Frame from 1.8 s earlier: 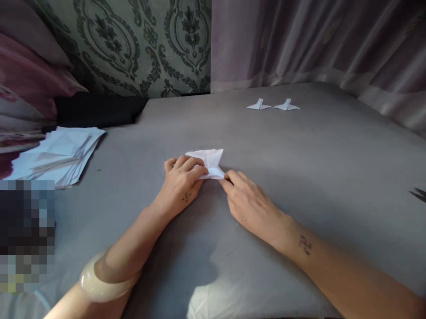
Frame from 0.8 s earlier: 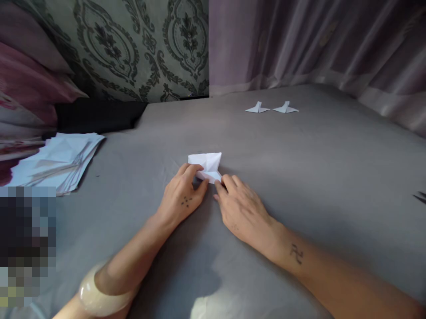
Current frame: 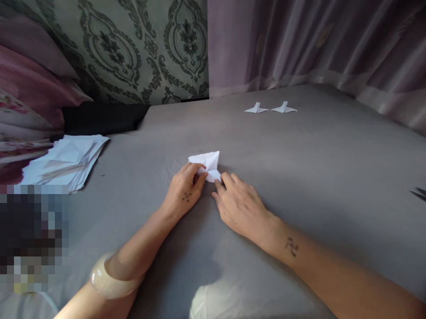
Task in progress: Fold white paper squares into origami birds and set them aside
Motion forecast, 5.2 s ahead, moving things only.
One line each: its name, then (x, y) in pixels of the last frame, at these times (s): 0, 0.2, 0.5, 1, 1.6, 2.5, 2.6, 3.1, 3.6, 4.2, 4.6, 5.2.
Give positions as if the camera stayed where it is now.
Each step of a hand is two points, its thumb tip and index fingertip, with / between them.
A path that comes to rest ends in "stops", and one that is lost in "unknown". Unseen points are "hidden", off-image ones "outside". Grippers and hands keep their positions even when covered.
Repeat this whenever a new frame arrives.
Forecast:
partly folded white origami paper: (207, 166) (208, 167) (218, 165) (223, 164) (221, 164) (221, 166) (224, 165) (221, 164) (219, 165) (218, 166) stops
left hand: (204, 174)/(207, 170) (206, 176)/(207, 175) (213, 182)/(215, 180) (203, 188)/(211, 185) (198, 183)/(207, 183) (208, 191)/(221, 188) (209, 191)/(222, 187) (210, 190)/(225, 180) (204, 188)/(216, 187) (203, 185)/(212, 183) (200, 182)/(210, 183) (193, 176)/(201, 174)
right hand: (215, 194)/(217, 192) (221, 188)/(222, 190) (225, 180)/(221, 181) (227, 180)/(224, 186) (219, 174)/(223, 179) (225, 167)/(222, 172) (242, 158)/(235, 160) (237, 177)/(228, 177) (236, 186)/(224, 184) (232, 188)/(219, 185) (229, 189)/(213, 182) (227, 189)/(207, 183)

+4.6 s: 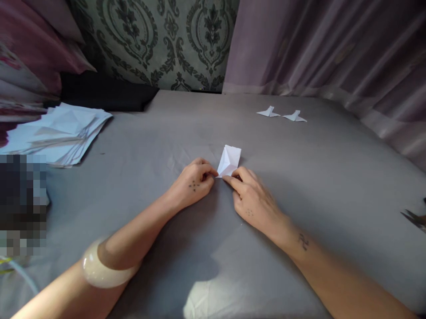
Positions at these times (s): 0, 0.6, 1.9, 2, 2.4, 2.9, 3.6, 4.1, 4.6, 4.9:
partly folded white origami paper: (228, 161) (227, 162) (226, 167) (225, 166) (213, 165) (213, 164) (214, 162) stops
left hand: (210, 176)/(219, 179) (203, 168)/(210, 167) (209, 174)/(222, 162) (213, 175)/(223, 169) (218, 180)/(220, 181) (223, 178)/(220, 180) (221, 174)/(218, 179) (221, 174)/(218, 180) (214, 173)/(212, 172) (213, 172)/(210, 172)
right hand: (238, 187)/(222, 178) (237, 187)/(216, 178) (238, 170)/(237, 169) (236, 169)/(236, 167) (241, 168)/(238, 162) (234, 181)/(229, 181) (242, 179)/(234, 178) (244, 183)/(229, 184) (233, 188)/(221, 188) (225, 188)/(219, 182)

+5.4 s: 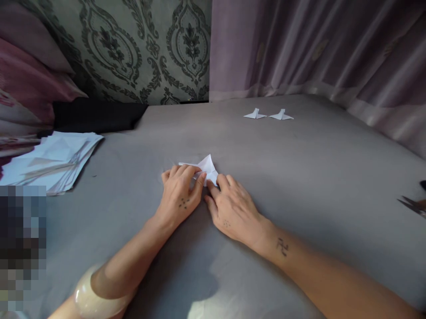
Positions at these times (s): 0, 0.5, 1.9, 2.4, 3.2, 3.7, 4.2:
partly folded white origami paper: (205, 170) (209, 169) (223, 171) (222, 171) (216, 173) (213, 173) (219, 178)
left hand: (202, 176)/(202, 175) (202, 181)/(209, 179) (207, 191)/(207, 192) (205, 187)/(207, 191) (205, 187)/(205, 184) (202, 192)/(217, 191) (209, 197)/(217, 197)
right hand: (208, 197)/(208, 186) (219, 187)/(216, 176) (220, 186)/(219, 191) (219, 184)/(218, 189) (217, 184)/(219, 186) (219, 184)/(218, 186) (217, 168)/(217, 172)

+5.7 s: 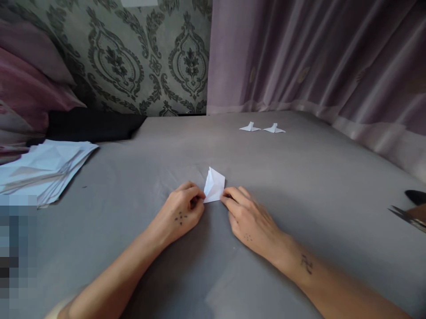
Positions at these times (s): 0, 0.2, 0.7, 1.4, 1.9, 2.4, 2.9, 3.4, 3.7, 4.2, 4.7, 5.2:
partly folded white origami paper: (214, 185) (214, 184) (211, 185) (214, 185) (215, 182) (205, 185) (204, 185) (206, 184) (207, 184) stops
left hand: (202, 199)/(207, 202) (206, 199)/(206, 201) (179, 172)/(181, 182) (191, 186)/(194, 185) (200, 195)/(209, 189) (209, 204)/(213, 204) (211, 200)/(213, 202) (213, 196)/(214, 200) (214, 195)/(212, 197) (210, 196)/(210, 195) (205, 195)/(208, 193) (204, 197)/(209, 187)
right hand: (234, 206)/(219, 202) (229, 208)/(217, 206) (216, 218)/(207, 203) (224, 204)/(218, 194) (228, 186)/(226, 190) (228, 185)/(221, 176) (227, 201)/(224, 204) (232, 201)/(222, 200) (237, 210)/(221, 212) (229, 213)/(214, 214) (226, 213)/(211, 205) (221, 212)/(212, 204)

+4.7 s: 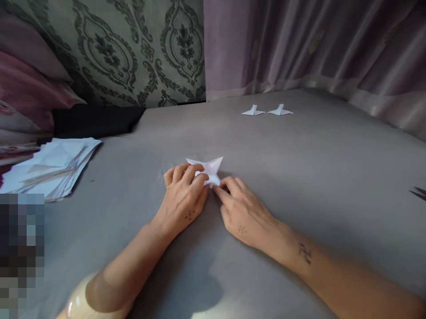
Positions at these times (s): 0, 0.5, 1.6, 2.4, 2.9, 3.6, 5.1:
left hand: (205, 184)/(209, 182) (204, 186)/(209, 176) (211, 198)/(220, 193) (214, 202)/(223, 193) (212, 202)/(225, 193) (210, 203)/(224, 194) (210, 201)/(220, 193)
right hand: (227, 201)/(213, 193) (222, 200)/(213, 193) (241, 201)/(225, 204) (226, 187)/(227, 193) (229, 185)/(229, 191) (227, 188)/(227, 193) (237, 201)/(225, 196)

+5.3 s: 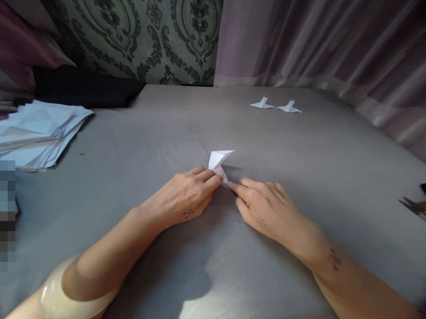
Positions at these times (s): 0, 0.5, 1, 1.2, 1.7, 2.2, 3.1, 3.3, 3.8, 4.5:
partly folded white origami paper: (218, 164) (220, 164) (218, 163) (217, 159) (218, 153) (221, 154) (226, 160) (223, 163) (225, 168) (225, 174)
left hand: (214, 190)/(222, 186) (220, 194)/(228, 185) (213, 184)/(221, 186) (211, 179)/(217, 182) (203, 149)/(209, 151) (207, 153)/(202, 141) (219, 166)/(221, 159) (221, 168)/(222, 161) (220, 170)/(223, 168) (222, 174)/(226, 172)
right hand: (244, 195)/(231, 192) (249, 186)/(241, 191) (227, 178)/(229, 174) (224, 175)/(225, 176) (238, 162)/(228, 170) (236, 166)/(228, 169) (239, 166)/(235, 159) (238, 167)/(231, 161) (236, 170)/(231, 167) (235, 174)/(227, 170)

